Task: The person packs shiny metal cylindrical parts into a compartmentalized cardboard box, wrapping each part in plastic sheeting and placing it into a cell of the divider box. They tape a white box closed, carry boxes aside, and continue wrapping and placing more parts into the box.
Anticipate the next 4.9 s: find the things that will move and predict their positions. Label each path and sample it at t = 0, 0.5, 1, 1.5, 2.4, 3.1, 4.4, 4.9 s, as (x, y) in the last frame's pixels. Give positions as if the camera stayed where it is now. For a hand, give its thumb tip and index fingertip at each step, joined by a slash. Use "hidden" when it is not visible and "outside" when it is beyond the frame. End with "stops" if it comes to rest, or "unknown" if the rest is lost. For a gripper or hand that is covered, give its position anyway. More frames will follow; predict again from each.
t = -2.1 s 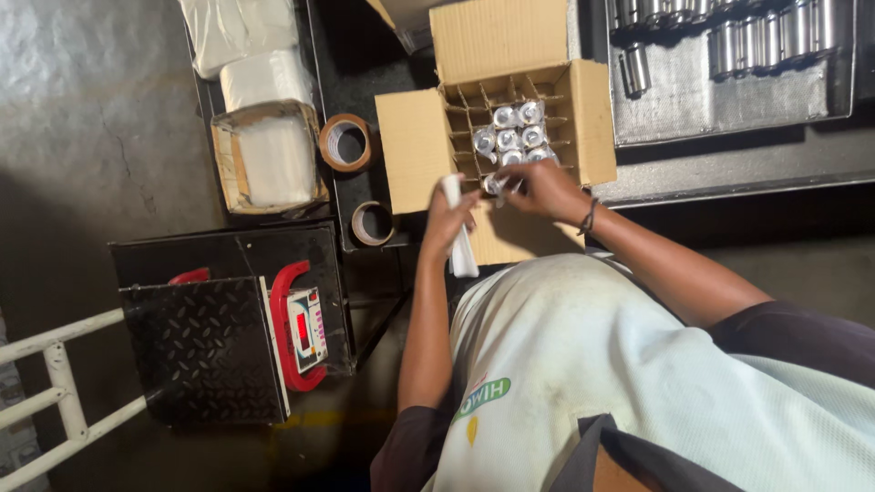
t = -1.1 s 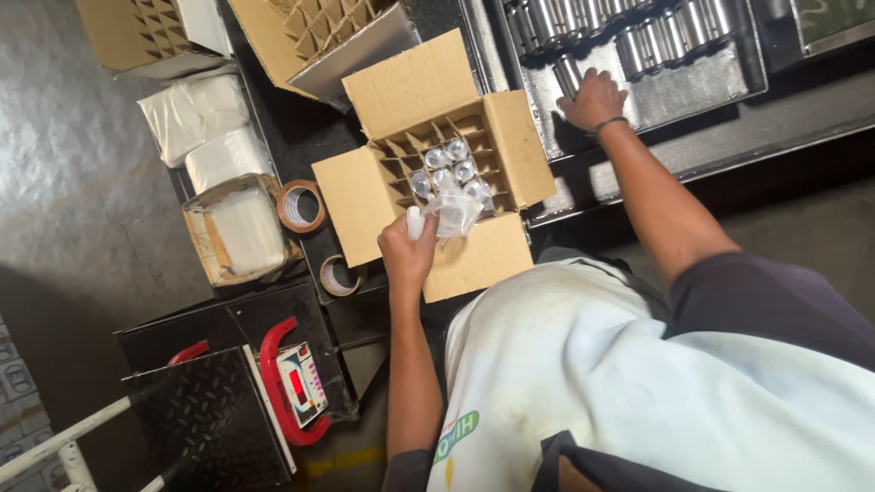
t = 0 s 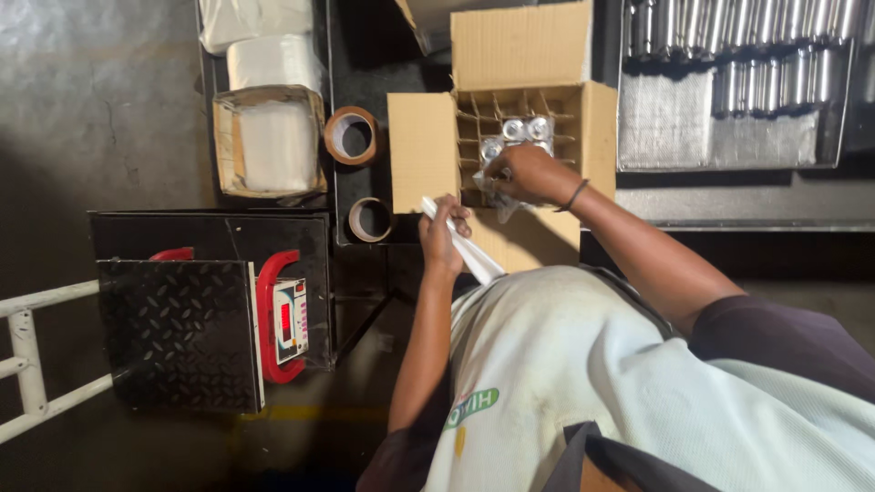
thin bundle of plastic bags: (462, 243) (489, 219) (504, 216) (505, 178) (533, 200) (447, 236) (493, 186) (464, 218)
shiny metal cylinder: hidden hidden hidden (705, 83) (516, 174) (487, 180) hidden hidden
clear plastic bag: hidden hidden (535, 191) (533, 169) (502, 174) (487, 185) hidden hidden
shiny metal cylinder: hidden hidden hidden hidden hidden hidden (607, 173) (564, 194)
left hand: (451, 198)/(453, 201) (478, 197)/(483, 180) (545, 195)/(541, 199) (522, 172)/(511, 169) (527, 193)/(529, 178) (445, 208)/(449, 196) (514, 178)/(507, 182) (468, 184)/(471, 184)
right hand: (489, 193)/(483, 172) (497, 201)/(497, 183) (554, 192)/(546, 155) (678, 96)/(705, 102) (547, 190)/(541, 160) (487, 193)/(480, 173) (618, 165)/(602, 190) (549, 218)/(556, 190)

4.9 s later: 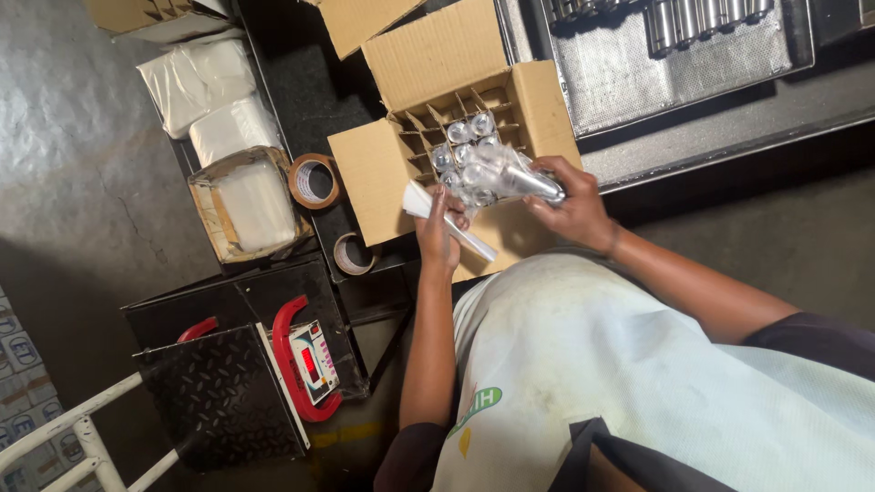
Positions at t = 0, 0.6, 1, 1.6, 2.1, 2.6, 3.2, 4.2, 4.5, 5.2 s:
thin bundle of plastic bags: (448, 223) (492, 219) (503, 225) (455, 214) (502, 205) (457, 242) (450, 237) (437, 184) (437, 191) (442, 210)
shiny metal cylinder: (526, 182) (438, 208) stops
clear plastic bag: (498, 172) (438, 210) stops
shiny metal cylinder: hidden (595, 44) (595, 44) (601, 81) (532, 154) (490, 203) hidden hidden hidden hidden
clear plastic bag: hidden (505, 201) (529, 216) (486, 191) (466, 167) (484, 203) hidden hidden hidden hidden
shiny metal cylinder: hidden hidden hidden hidden hidden hidden hidden (655, 22) (646, 30) (467, 183)
clear plastic bag: hidden hidden hidden hidden hidden hidden hidden (476, 175) (473, 169) (447, 184)
left hand: (442, 190)/(446, 189) (477, 186)/(481, 168) (509, 180)/(502, 171) (466, 186)/(472, 199) (502, 199)/(506, 189) (436, 194)/(441, 196) (433, 215)/(440, 206) (456, 176)/(449, 181) (453, 178)/(456, 183) (451, 200)/(456, 201)
right hand: (525, 204)/(524, 175) (501, 178)/(506, 173) (517, 207)/(503, 169) (597, 101)/(621, 90) (542, 161)/(527, 179) (500, 206)/(487, 183) (433, 131)/(434, 108) (611, 50)/(646, 12) (608, 42)/(623, 56) (471, 198)/(463, 173)

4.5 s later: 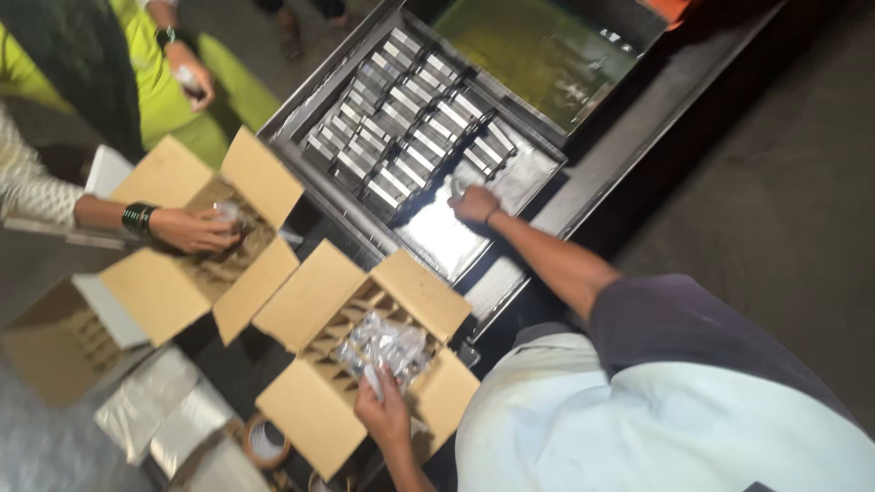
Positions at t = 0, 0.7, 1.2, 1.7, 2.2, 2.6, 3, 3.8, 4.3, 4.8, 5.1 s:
thin bundle of plastic bags: (375, 384) (390, 396) (385, 458) (400, 445) (409, 388) (414, 369) (442, 360) (412, 369) (393, 379) (401, 409) (410, 427)
shiny metal cylinder: (459, 189) (391, 368) hidden hidden hidden hidden hidden hidden hidden hidden hidden
clear plastic bag: (395, 348) (379, 375) hidden hidden hidden hidden hidden hidden hidden hidden hidden
shiny metal cylinder: hidden hidden hidden hidden hidden hidden hidden hidden (437, 243) (409, 374) (351, 377)
clear plastic bag: hidden hidden hidden hidden hidden (441, 310) (462, 339) (414, 344) (393, 339) (405, 377) (354, 379)
left hand: (382, 366)/(389, 368) (392, 383)/(399, 381) (348, 443)/(360, 446) (369, 429)/(372, 420) (392, 375)/(381, 353) (408, 346)/(404, 331) (440, 323)/(443, 326) (409, 363)/(409, 366) (397, 365)/(398, 377) (363, 386)/(375, 386) (382, 410)/(384, 409)
right hand: (439, 209)/(458, 209) (397, 380)/(385, 360) (350, 407)/(339, 393) (345, 399)/(335, 385) (401, 324)/(401, 329) (424, 296)/(428, 297) (449, 343)/(426, 322) (455, 264)/(442, 235) (456, 237)/(463, 245) (405, 355)/(403, 360) (379, 379)/(379, 371)

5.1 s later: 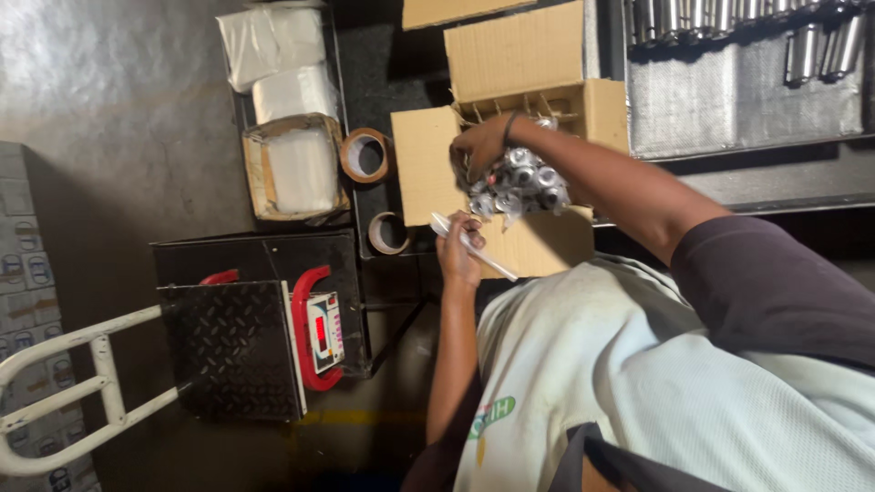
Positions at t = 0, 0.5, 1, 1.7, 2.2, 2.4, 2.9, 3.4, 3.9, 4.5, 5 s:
shiny metal cylinder: (801, 53) (801, 53) (801, 53) (600, 169) (491, 139) (479, 139) hidden hidden hidden hidden hidden
clear plastic bag: hidden (519, 219) (549, 173) (553, 140) (482, 141) (487, 145) hidden hidden hidden hidden hidden
left hand: (462, 215)/(463, 216) (494, 195)/(494, 178) (537, 183)/(528, 193) (545, 177)/(540, 186) (452, 202)/(465, 210) (452, 213)/(461, 219) (340, 180)/(346, 181) (300, 186)/(299, 192) (339, 170)/(316, 165) (306, 184)/(300, 189) (333, 174)/(319, 177)
right hand: (480, 190)/(481, 184) (512, 198)/(516, 187) (610, 163)/(619, 112) (625, 169)/(600, 195) (494, 147)/(490, 129) (484, 161)/(475, 148) (518, 141)/(507, 117) (530, 170)/(511, 144) stops

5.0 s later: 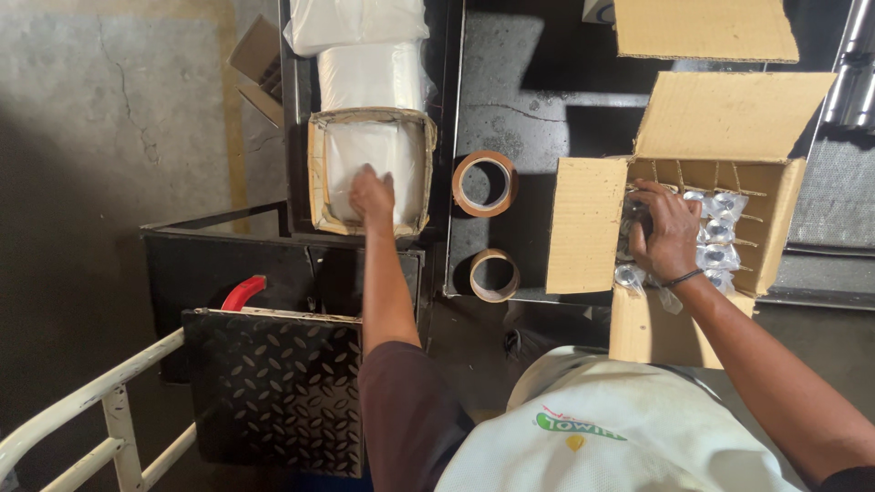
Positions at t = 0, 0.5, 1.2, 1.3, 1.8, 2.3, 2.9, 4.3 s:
thick bundle of plastic bags: (372, 167) (372, 169) (374, 167) (376, 167) (382, 176) (386, 174) (377, 169) (721, 292)
left hand: (387, 170)/(370, 171) (374, 170)/(368, 168) (367, 181)/(358, 178) (366, 180)/(360, 181) (366, 177)/(348, 171) (372, 176)/(370, 179) (385, 170)/(357, 167) (634, 268)/(616, 241)
right hand: (642, 226)/(635, 197) (640, 226)/(634, 197) (634, 222)/(628, 195) (630, 219)/(625, 192) (609, 205)/(606, 177) (611, 219)/(606, 190) (624, 223)/(617, 198) (694, 294)/(679, 255)

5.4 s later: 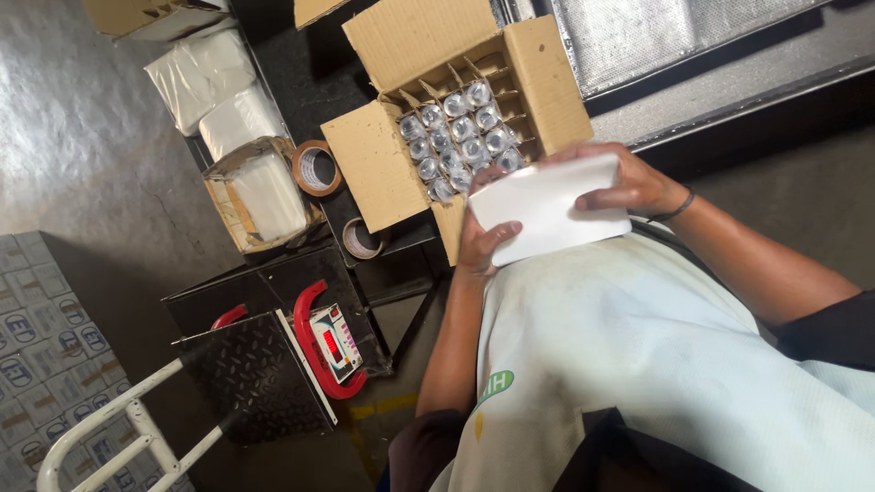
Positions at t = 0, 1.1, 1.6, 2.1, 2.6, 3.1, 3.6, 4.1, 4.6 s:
thick bundle of plastic bags: (550, 208) (551, 199) (536, 156) (506, 186) (505, 208) (470, 116) (505, 172) (549, 110) (480, 153)
clear plastic bag: hidden hidden hidden hidden hidden hidden (548, 138) (582, 147) (520, 122)
left hand: (507, 232)/(495, 184) (517, 230)/(502, 176) (470, 186)/(476, 129) (538, 172)/(536, 179) (546, 196)/(547, 181) (456, 112)/(458, 89) (504, 139)/(513, 124) (574, 107)/(565, 101) (503, 134)/(494, 141)
right hand: (587, 203)/(555, 157) (587, 191)/(563, 153) (570, 198)/(560, 175) (506, 210)/(500, 189) (500, 235)/(486, 211) (480, 142)/(483, 145) (562, 104)/(556, 115) (573, 139)/(562, 91) outside

